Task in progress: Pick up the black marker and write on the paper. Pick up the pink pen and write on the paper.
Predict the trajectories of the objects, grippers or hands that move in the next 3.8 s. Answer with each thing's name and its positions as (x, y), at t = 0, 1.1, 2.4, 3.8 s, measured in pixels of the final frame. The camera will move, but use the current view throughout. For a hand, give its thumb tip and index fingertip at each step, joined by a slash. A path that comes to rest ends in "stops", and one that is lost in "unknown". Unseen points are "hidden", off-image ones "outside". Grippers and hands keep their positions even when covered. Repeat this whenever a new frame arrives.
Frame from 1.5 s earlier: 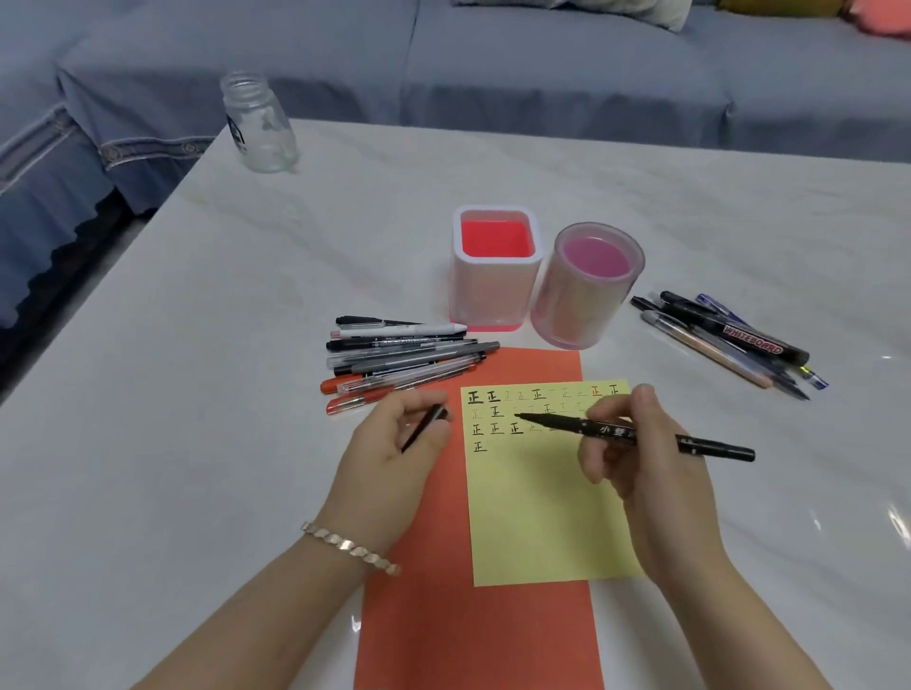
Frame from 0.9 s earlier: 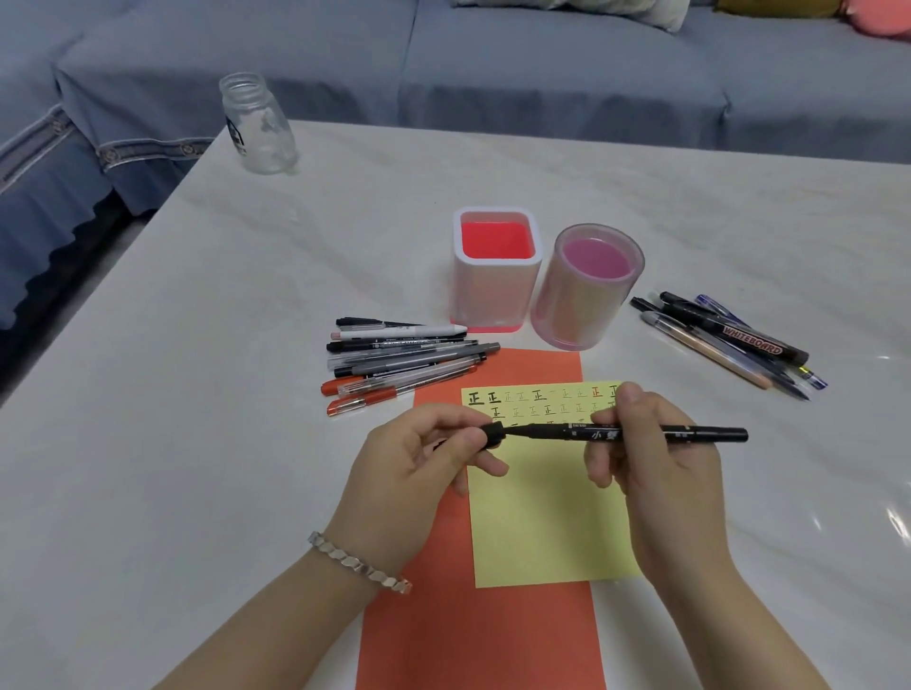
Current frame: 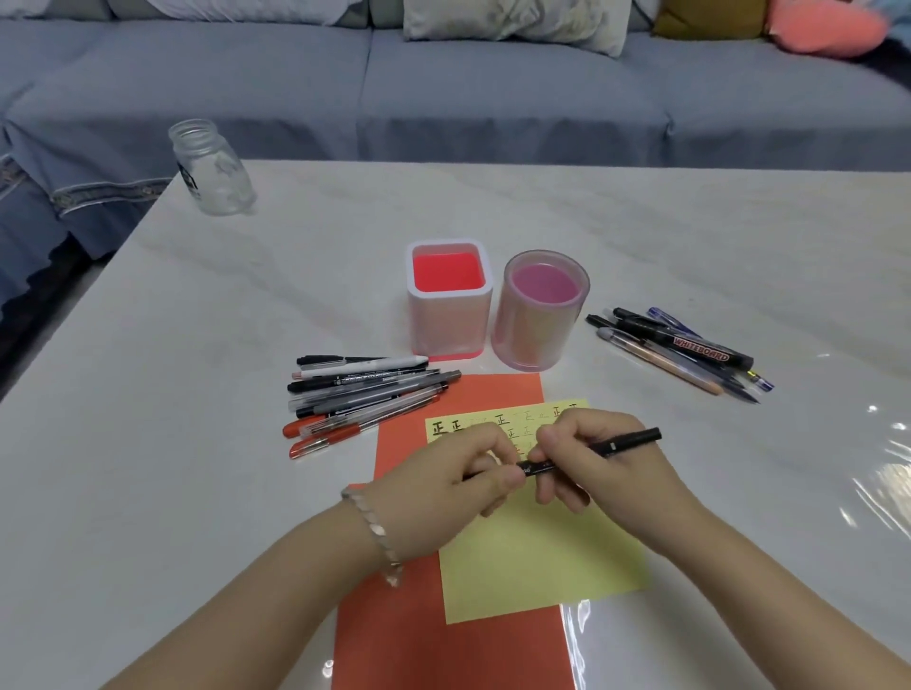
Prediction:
black brush marker: (569, 455) (360, 377) stops
black brush marker cap: (494, 474) (308, 385) stops
pink fountain pen: (663, 363) (572, 415) (568, 451) (518, 460)
clear pen cap: (615, 339) (519, 406) (384, 474) (327, 464)
left hand: (528, 468)/(515, 478) (487, 433)/(480, 374) (391, 456)/(391, 455) (456, 542)/(472, 497)
right hand: (522, 425)/(533, 467) (537, 415)/(518, 406) (542, 415)/(565, 452) (491, 441)/(511, 467)

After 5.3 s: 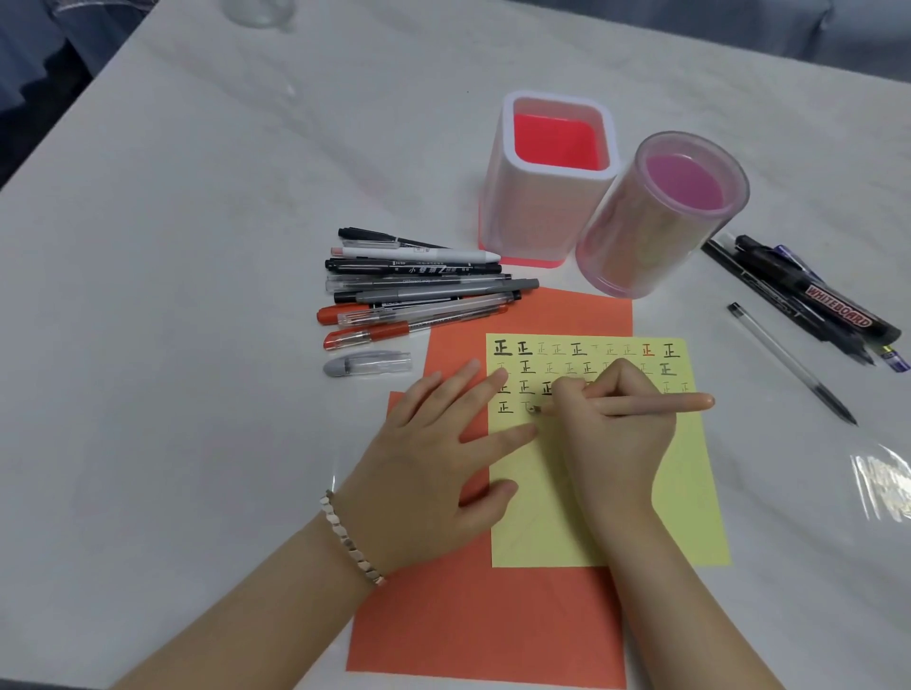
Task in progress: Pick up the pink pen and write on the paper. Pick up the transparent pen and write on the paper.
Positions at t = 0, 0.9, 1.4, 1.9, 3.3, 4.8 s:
pink fountain pen: (622, 405) (619, 406) (651, 399) (716, 429) (900, 483) (435, 278)
clear pen cap: (367, 364) (367, 364) (367, 364) (374, 374) (739, 498) (376, 287)
transparent pen: (793, 363) (793, 363) (793, 363) (793, 363) (793, 363) (702, 405)
left hand: (511, 480)/(531, 432) (511, 481)/(532, 433) (509, 472)/(528, 427) (375, 380)/(369, 379) (830, 491)/(787, 538) (537, 472)/(515, 382)
right hand: (572, 385)/(598, 412) (568, 385)/(593, 412) (593, 357)/(611, 384) (648, 375)/(658, 426) (839, 420)/(806, 487) (601, 339)/(600, 389)

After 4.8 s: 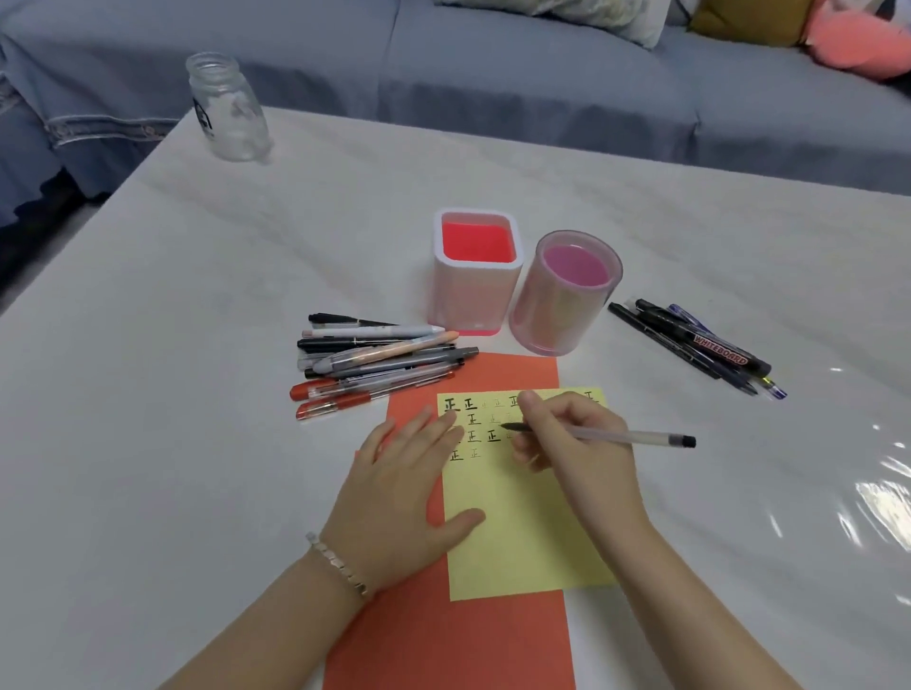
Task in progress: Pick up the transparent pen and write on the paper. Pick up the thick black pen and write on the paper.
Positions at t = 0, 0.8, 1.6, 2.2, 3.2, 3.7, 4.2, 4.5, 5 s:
transparent pen: (599, 434) (574, 438) (572, 435) (575, 436) (603, 439) (572, 471) (502, 377) (407, 347) (390, 352)
thick black whiteboard marker: (706, 343) (706, 343) (706, 343) (706, 343) (706, 343) (706, 343) (700, 345) (690, 348) (602, 391)
thick black marker cap: (653, 319) (653, 319) (653, 319) (653, 319) (653, 319) (653, 319) (660, 325) (652, 334) (562, 365)
left hand: (485, 509)/(464, 433) (481, 510)/(477, 436) (481, 510)/(475, 437) (482, 509)/(475, 436) (480, 509)/(474, 440) (565, 453)/(543, 438) (483, 374)/(494, 356) (393, 357)/(394, 360) (455, 360)/(455, 308)
right hand: (519, 389)/(524, 429) (519, 417)/(533, 455) (516, 418)/(532, 451) (519, 424)/(537, 453) (539, 406)/(549, 446) (571, 451)/(565, 403) (700, 358)/(684, 336) (695, 351)/(695, 342) (598, 397)/(579, 376)

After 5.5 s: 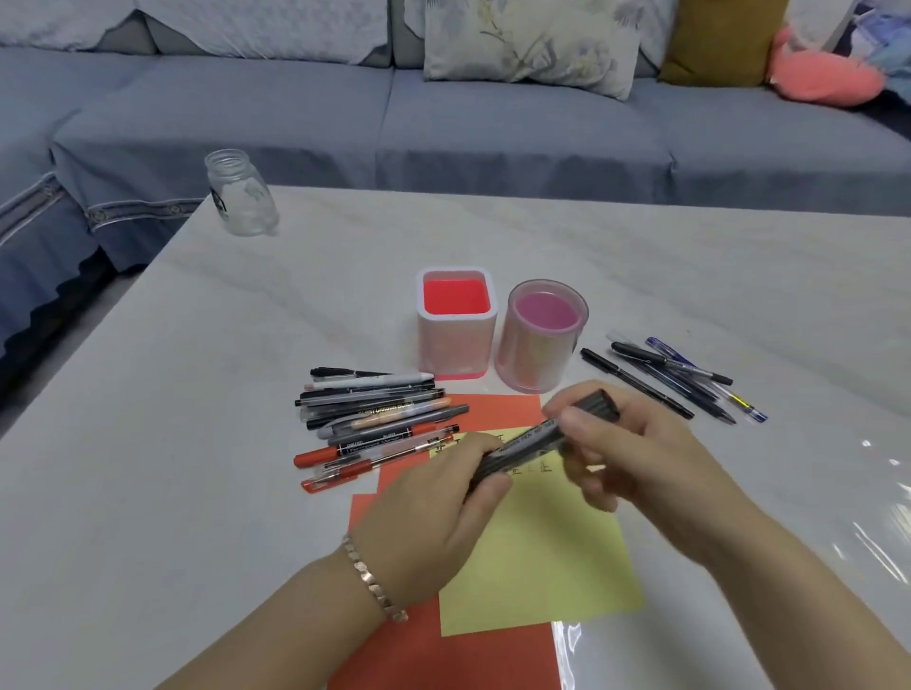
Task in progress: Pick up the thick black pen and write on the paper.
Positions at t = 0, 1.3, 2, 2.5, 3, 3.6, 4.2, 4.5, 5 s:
thick black whiteboard marker: (541, 437) (540, 536) (575, 457) (548, 470) (546, 472) stops
thick black marker cap: (481, 467) (343, 486) (351, 489) stops
left hand: (516, 479)/(523, 456) (430, 517)/(435, 469) (469, 555)/(488, 511) stops
right hand: (559, 436)/(540, 434) (479, 600)/(495, 500) (519, 426)/(518, 448) (509, 455)/(516, 485) (505, 455)/(515, 488) (507, 459)/(516, 488) (513, 462)/(523, 489) (504, 460)/(517, 489) (502, 466)/(513, 492)

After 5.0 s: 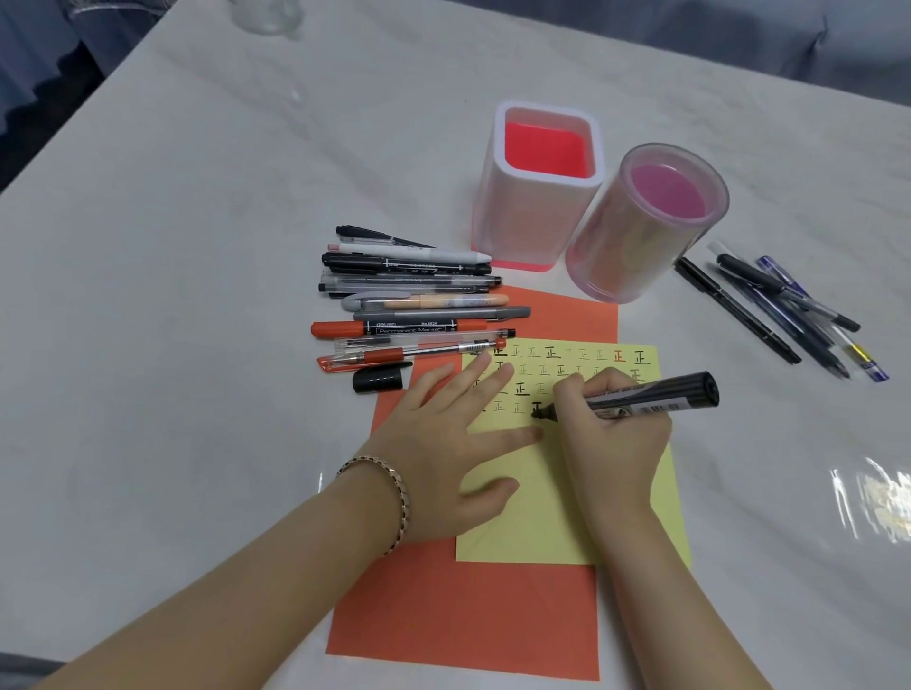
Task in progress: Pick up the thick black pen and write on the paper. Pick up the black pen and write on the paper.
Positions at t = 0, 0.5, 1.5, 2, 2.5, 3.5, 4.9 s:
thick black whiteboard marker: (628, 401) (670, 407) (707, 441) (691, 455) (713, 428) (436, 295) (436, 295)
thick black marker cap: (379, 377) (379, 377) (510, 415) (592, 456) (631, 428) hidden (367, 269)
slim black pen: (737, 310) (737, 310) (737, 310) (737, 310) (737, 310) (651, 395) (613, 472)
slim black pen cap: (692, 273) (692, 273) (692, 273) (692, 273) (692, 273) (577, 356) (362, 405)
yellow paper sheet: (567, 450) (567, 450) (567, 450) (567, 450) (567, 450) (567, 450) (548, 454)
left hand: (513, 476)/(536, 434) (506, 469)/(538, 428) (505, 426)/(538, 415) (607, 457)/(634, 474) (661, 420)/(667, 464) (498, 344)/(487, 270) (478, 442)/(469, 383)
right hand: (570, 382)/(580, 415) (611, 374)/(615, 410) (759, 398)/(652, 420) (730, 436)/(678, 468) (740, 399)/(718, 445) (653, 412)/(648, 401) (533, 527)/(562, 415)

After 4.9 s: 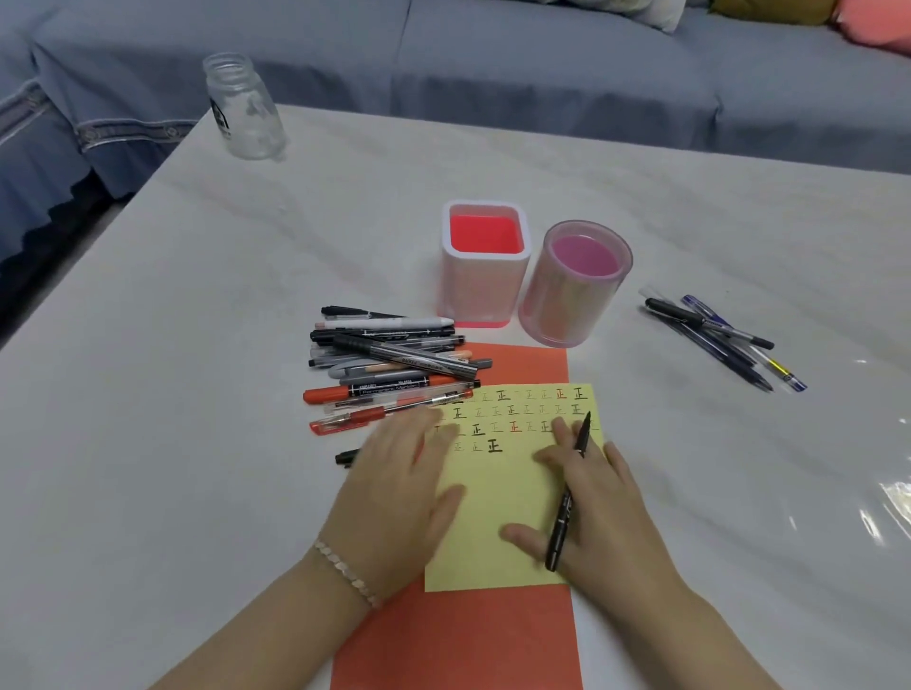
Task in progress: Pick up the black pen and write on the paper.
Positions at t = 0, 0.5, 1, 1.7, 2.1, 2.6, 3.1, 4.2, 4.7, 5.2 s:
slim black pen: (569, 492) (645, 426) (584, 427) (579, 427) (579, 426) (581, 427) (576, 426) (633, 470) (683, 482) (724, 484)
slim black pen cap: (350, 458) (360, 455) (360, 455) (360, 455) (360, 455) (360, 455) (360, 455) (377, 451) (500, 478) (528, 477)
left hand: (453, 479)/(441, 429) (495, 512)/(499, 466) (495, 516)/(503, 468) (494, 515)/(504, 467) (494, 514)/(504, 467) (495, 513)/(505, 465) (494, 515)/(504, 464) (392, 446)/(401, 444) (515, 480)/(532, 472) (542, 481)/(563, 473)
right hand: (502, 546)/(526, 449) (633, 380)/(575, 387) (533, 406)/(541, 448) (531, 409)/(543, 446) (531, 413)/(543, 450) (531, 411)/(542, 447) (526, 415)/(541, 451) (610, 419)/(575, 450) (666, 406)/(602, 458) (703, 424)/(639, 475)

